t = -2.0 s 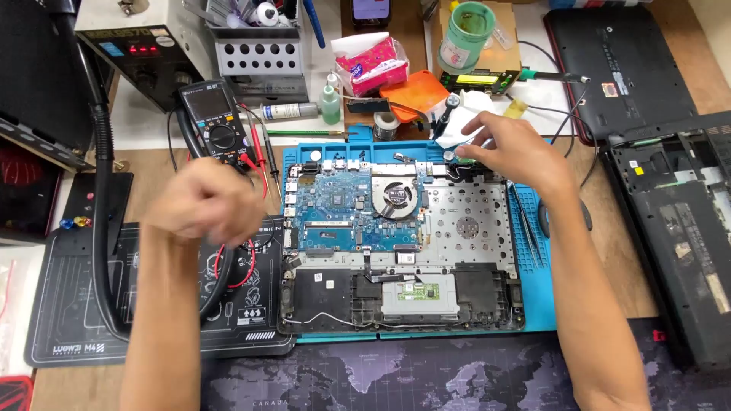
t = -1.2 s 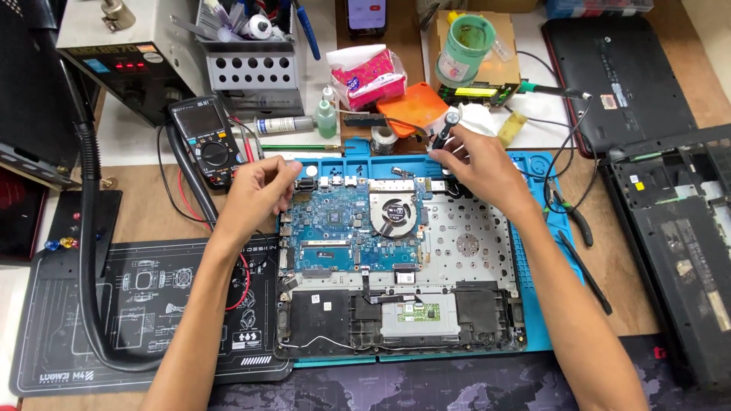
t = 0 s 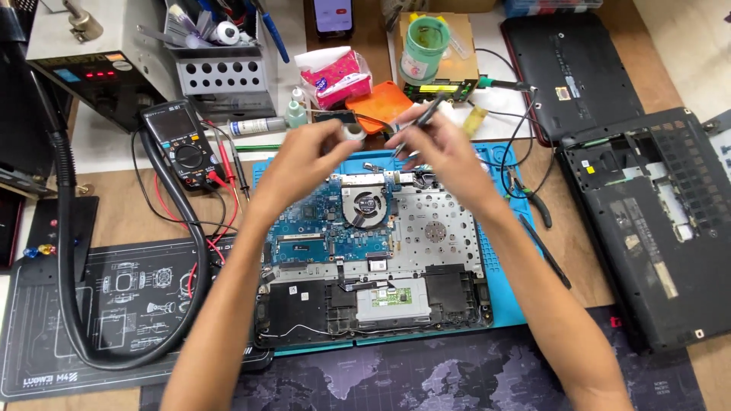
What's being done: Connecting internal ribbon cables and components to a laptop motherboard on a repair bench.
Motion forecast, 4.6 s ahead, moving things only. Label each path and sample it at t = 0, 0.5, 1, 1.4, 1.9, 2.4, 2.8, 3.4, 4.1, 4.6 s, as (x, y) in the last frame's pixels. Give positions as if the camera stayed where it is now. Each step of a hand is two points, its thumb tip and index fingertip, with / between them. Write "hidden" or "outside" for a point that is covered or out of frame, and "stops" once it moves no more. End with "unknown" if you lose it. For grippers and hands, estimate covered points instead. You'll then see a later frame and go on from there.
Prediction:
black precision screwdriver with silver cap: (420, 121) (416, 140) (432, 155) (428, 156) (427, 153) (427, 145) (412, 147) (398, 161) (394, 165) (385, 173)
left hand: (357, 146)/(344, 161) (313, 148)/(315, 153) (292, 169)/(288, 177) (281, 172)/(279, 182) (278, 160)/(289, 162) unknown
right hand: (402, 132)/(396, 120) (405, 159)/(410, 124) (435, 166)/(433, 163) (431, 166)/(427, 162) (433, 165)/(429, 160) (424, 155)/(418, 148) (398, 166)/(397, 150) (386, 177)/(386, 162) (383, 179)/(382, 166) (381, 186)/(382, 171)

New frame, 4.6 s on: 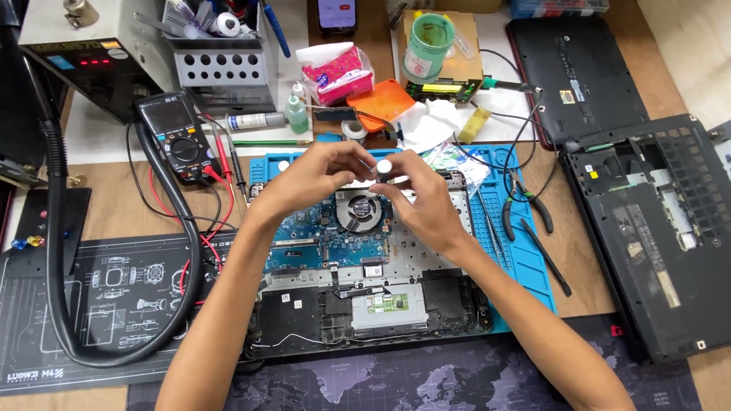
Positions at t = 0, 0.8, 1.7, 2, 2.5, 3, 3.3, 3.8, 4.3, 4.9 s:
black precision screwdriver with silver cap: (383, 171) (377, 172) (384, 172) (382, 175) (383, 175) (384, 175) (391, 161) (417, 142) (471, 115) (459, 124)
left hand: (356, 177)/(382, 163) (386, 193)/(381, 164) (364, 177)/(372, 160) (366, 189)/(373, 176) (359, 181)/(368, 167) (322, 130)/(334, 114) (354, 161)/(365, 147) (376, 195)/(379, 178) (345, 160)/(350, 160) (349, 157)/(352, 154)
right hand: (379, 185)/(380, 168) (371, 179)/(377, 171) (383, 169)/(387, 159) (382, 173)/(384, 161) (381, 173)/(385, 160) (386, 172)/(389, 157) (396, 159)/(400, 141) (433, 130)/(454, 116) (490, 101)/(517, 94) (474, 112)/(501, 101)

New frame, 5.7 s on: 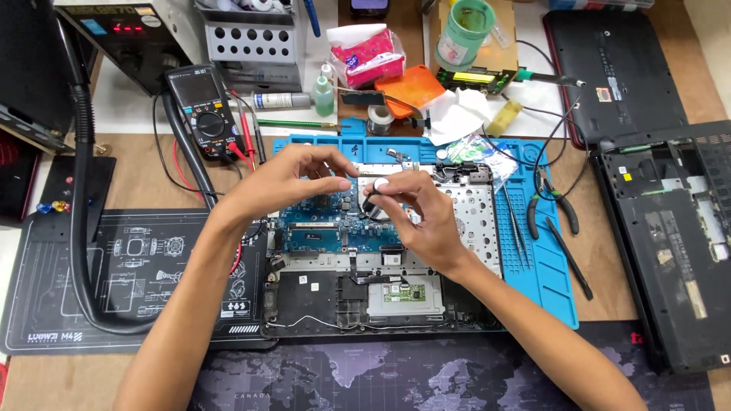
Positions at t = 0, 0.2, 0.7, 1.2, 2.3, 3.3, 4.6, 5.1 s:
black precision screwdriver with silver cap: (376, 194) (373, 194) (368, 200) (366, 191) (364, 189) (367, 191) (452, 131) (477, 120)
left hand: (353, 185)/(361, 175) (353, 187)/(363, 177) (364, 208)/(378, 201) (378, 223)/(373, 197) (363, 207)/(368, 194) (295, 146)/(304, 129) (391, 163)/(392, 161) (380, 156)/(371, 146)
right hand: (377, 200)/(381, 189) (376, 201)/(380, 190) (367, 197)/(376, 193) (365, 196)/(369, 186) (366, 195)/(368, 182) (368, 193)/(370, 179) (462, 118)/(478, 104) (481, 104)/(497, 94)

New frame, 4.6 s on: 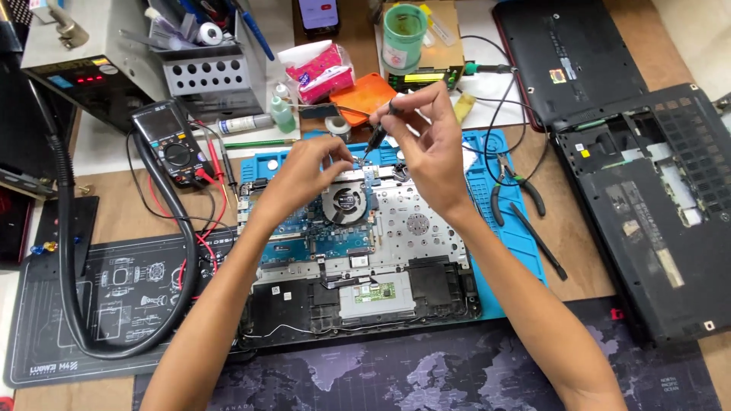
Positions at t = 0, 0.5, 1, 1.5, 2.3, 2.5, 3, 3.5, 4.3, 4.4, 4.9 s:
black precision screwdriver with silver cap: (380, 130) (402, 117) (372, 182) (406, 174) (419, 262) (504, 235) (544, 237) (472, 247) (400, 245) stops
black plastic spudger: (539, 241) (539, 241) (539, 241) (539, 241) (539, 241) (534, 236) (522, 224) (431, 235) (405, 253) stops
left hand: (348, 168)/(349, 166) (342, 163)/(332, 155) (335, 198)/(335, 189) (357, 215)/(359, 210) (364, 221)/(369, 222) (395, 232)/(397, 229) (444, 243)/(448, 244) (423, 214)/(430, 214) (363, 217)/(373, 205) stops
right hand: (388, 117)/(398, 103) (402, 101)/(415, 90) (365, 191)/(361, 172) (386, 185)/(382, 181) (407, 263)/(399, 236) (493, 240)/(491, 231) (535, 240)/(544, 241) (444, 248)/(440, 239) (387, 248)/(388, 246) (384, 249)/(386, 245) (393, 249)/(390, 242)

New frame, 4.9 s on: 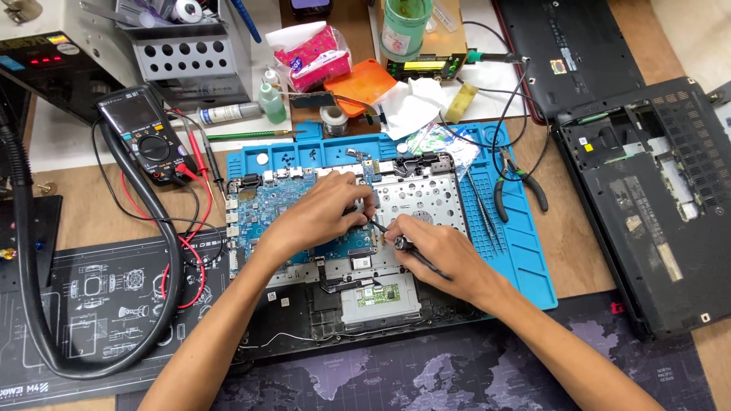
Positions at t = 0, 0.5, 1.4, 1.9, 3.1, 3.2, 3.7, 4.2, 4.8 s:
black precision screwdriver with silver cap: (403, 244) (405, 240) (408, 238) (406, 238) (447, 196) (450, 196) (485, 189) (583, 161) (697, 144)
laptop cooling fan: (354, 205) (354, 205) (356, 202) (351, 203) (368, 201) (387, 207) (441, 216) (517, 219) (556, 214)
black plastic spudger: (411, 250) (415, 247) (415, 245) (412, 245) (460, 215) (464, 215) (511, 209) (614, 176) outside
left hand: (362, 221)/(374, 206) (364, 220)/(372, 218) (367, 219)/(370, 220) (365, 219)/(370, 219) (367, 234)/(376, 180) (378, 237)/(395, 188) (432, 241)/(441, 196) (510, 243)/(507, 209) (540, 233)/(556, 196)
right hand: (396, 250)/(393, 243) (395, 246)/(395, 242) (395, 243)/(395, 240) (392, 241)/(394, 238) (428, 195)/(418, 202) (428, 197)/(422, 205) (462, 191)/(475, 210) (556, 171)/(565, 185) (660, 140)/(648, 163)

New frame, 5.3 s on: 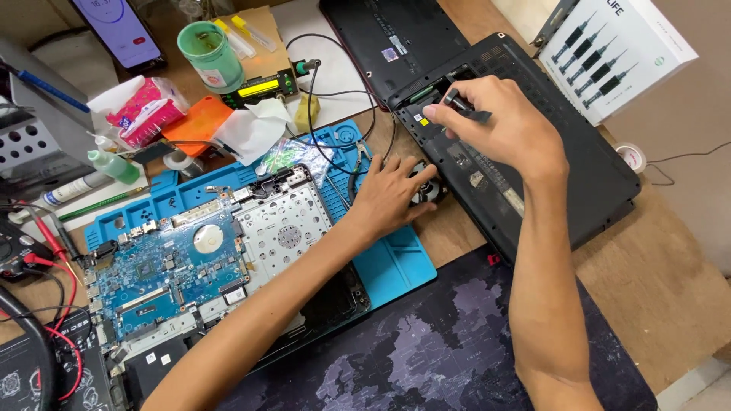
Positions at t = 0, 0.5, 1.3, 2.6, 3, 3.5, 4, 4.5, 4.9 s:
black precision screwdriver with silver cap: (458, 102) (423, 109) (380, 189) (234, 161) (231, 161) (228, 162) (233, 167) (227, 169) (222, 171)
black plastic spudger: (471, 112) (431, 126) (360, 205) (343, 205) stops
left hand: (434, 206)/(432, 172) (386, 214)/(380, 181) (210, 221)/(211, 209) (248, 201)/(244, 196) (248, 200)/(245, 196) (247, 201)/(245, 195) (243, 176)/(252, 167) (223, 195)/(214, 139) (221, 182)/(232, 162)
right hand: (426, 109)/(445, 133) (398, 126)/(400, 129) (367, 205)/(388, 209) (229, 158)/(227, 153) (223, 162)/(224, 156) (218, 167)/(228, 142) (221, 161)/(222, 154) stops

